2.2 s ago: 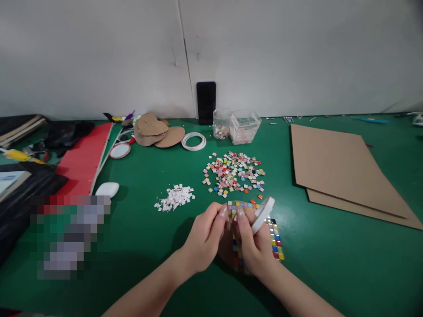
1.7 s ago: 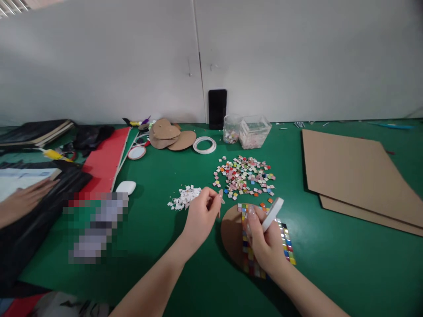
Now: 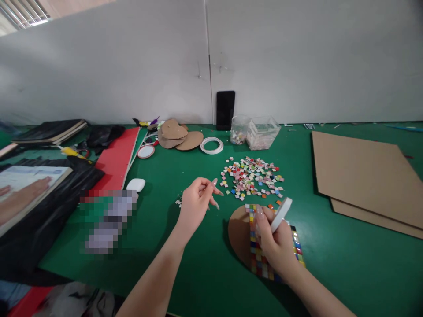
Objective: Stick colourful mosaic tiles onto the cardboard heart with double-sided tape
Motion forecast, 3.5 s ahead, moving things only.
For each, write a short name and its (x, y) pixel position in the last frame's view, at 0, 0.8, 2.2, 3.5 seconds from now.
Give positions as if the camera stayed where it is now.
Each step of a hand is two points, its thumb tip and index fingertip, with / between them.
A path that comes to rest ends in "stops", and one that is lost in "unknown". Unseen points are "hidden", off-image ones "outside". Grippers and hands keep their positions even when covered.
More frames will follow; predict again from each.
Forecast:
white double-sided tape roll: (280, 216) (278, 213) (277, 213) (270, 214)
left hand: (214, 182)/(214, 189) (214, 184)/(210, 192) (201, 189)/(201, 195) (248, 217)/(245, 223)
right hand: (256, 212)/(260, 231) (254, 209)/(260, 228) (254, 210)/(260, 229) (245, 214)/(240, 215)

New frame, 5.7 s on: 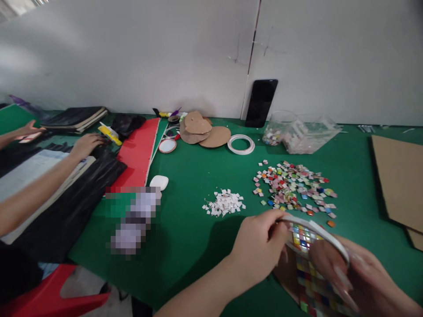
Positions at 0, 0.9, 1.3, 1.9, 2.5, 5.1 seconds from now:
white double-sided tape roll: (316, 240) (316, 237) (302, 227) (310, 246) (303, 241) outside
left hand: (285, 225)/(296, 222) (290, 235)/(301, 205) (299, 248)/(328, 228) (297, 222)/(295, 228) (285, 207)/(294, 223) (419, 248)/(339, 185)

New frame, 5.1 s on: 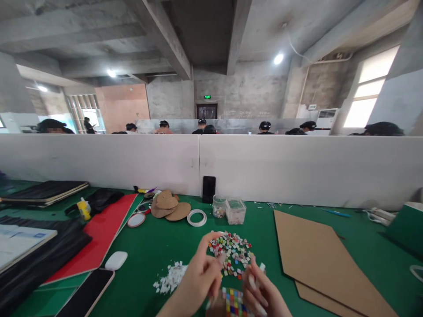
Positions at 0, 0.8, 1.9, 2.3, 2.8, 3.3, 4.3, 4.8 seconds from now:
white double-sided tape roll: (259, 275) (227, 240) (235, 243) stops
left hand: (224, 256)/(221, 239) (226, 263)/(215, 214) (222, 257)/(224, 261) (220, 259)/(222, 266) (223, 255)/(219, 266) (221, 256)/(217, 264) (226, 257)/(221, 265) (229, 259)/(218, 268)
right hand: (251, 263)/(250, 284) (218, 242)/(223, 261) (224, 234)/(232, 259) (222, 235)/(231, 262) (225, 236)/(234, 264) (226, 238)/(234, 267) (232, 240)/(236, 268) (234, 244)/(235, 269)

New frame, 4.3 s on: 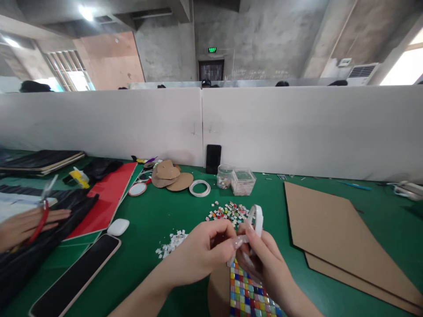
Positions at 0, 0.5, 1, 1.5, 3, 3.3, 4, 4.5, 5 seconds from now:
left hand: (236, 243)/(229, 252) (240, 247)/(225, 258) (242, 241)/(229, 256) (240, 243)/(228, 254) (230, 213)/(225, 246) (226, 222)/(219, 249) (230, 237)/(228, 254) stops
right hand: (245, 223)/(248, 255) (248, 231)/(248, 260) (246, 228)/(249, 263) (248, 228)/(250, 261) (242, 230)/(240, 257) (242, 225)/(240, 256) (233, 233)/(241, 255) (235, 230)/(240, 253) (233, 227)/(241, 258)

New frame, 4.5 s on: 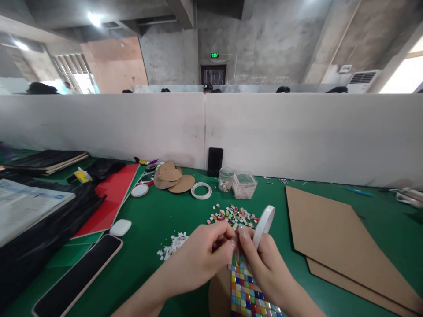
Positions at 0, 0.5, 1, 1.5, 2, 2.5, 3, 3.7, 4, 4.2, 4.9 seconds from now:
white double-sided tape roll: (263, 229) (258, 229) (260, 229) (266, 231) (262, 230) (256, 248) (248, 269) (249, 266) (252, 266) (251, 266) (249, 273)
left hand: (233, 240)/(230, 252) (232, 241)/(230, 253) (237, 241)/(239, 254) (236, 244)/(238, 256) (232, 244)/(235, 253) (231, 257)/(236, 266) (201, 235)/(203, 244) (186, 240)/(189, 238) (184, 234)/(190, 235) (188, 227)/(191, 233) (209, 238)/(210, 247)
right hand: (237, 231)/(242, 255) (236, 228)/(243, 259) (236, 229)/(242, 256) (236, 239)/(244, 260) (236, 235)/(242, 257) (246, 237)/(246, 273) (243, 247)/(240, 278) (243, 255)/(242, 278) (246, 256)/(244, 275) (247, 255)/(244, 274) (248, 251)/(233, 275)

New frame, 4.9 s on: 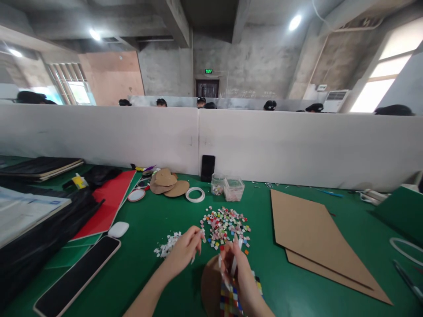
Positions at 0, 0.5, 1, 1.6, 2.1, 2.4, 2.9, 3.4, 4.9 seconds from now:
white double-sided tape roll: (235, 257) (234, 258) (236, 257) (233, 254) (235, 250) (236, 248) (245, 244) (254, 253) (259, 250)
left hand: (201, 232)/(202, 241) (180, 235)/(182, 238) (174, 233)/(180, 234) (205, 239)/(202, 257) (215, 248)/(208, 259) (215, 245)/(208, 259) (217, 246)/(212, 260) (221, 252)/(216, 266) (212, 234)/(210, 247)
right hand: (234, 239)/(222, 261) (234, 237)/(221, 265) (235, 237)/(222, 266) (225, 245)/(215, 266) unknown

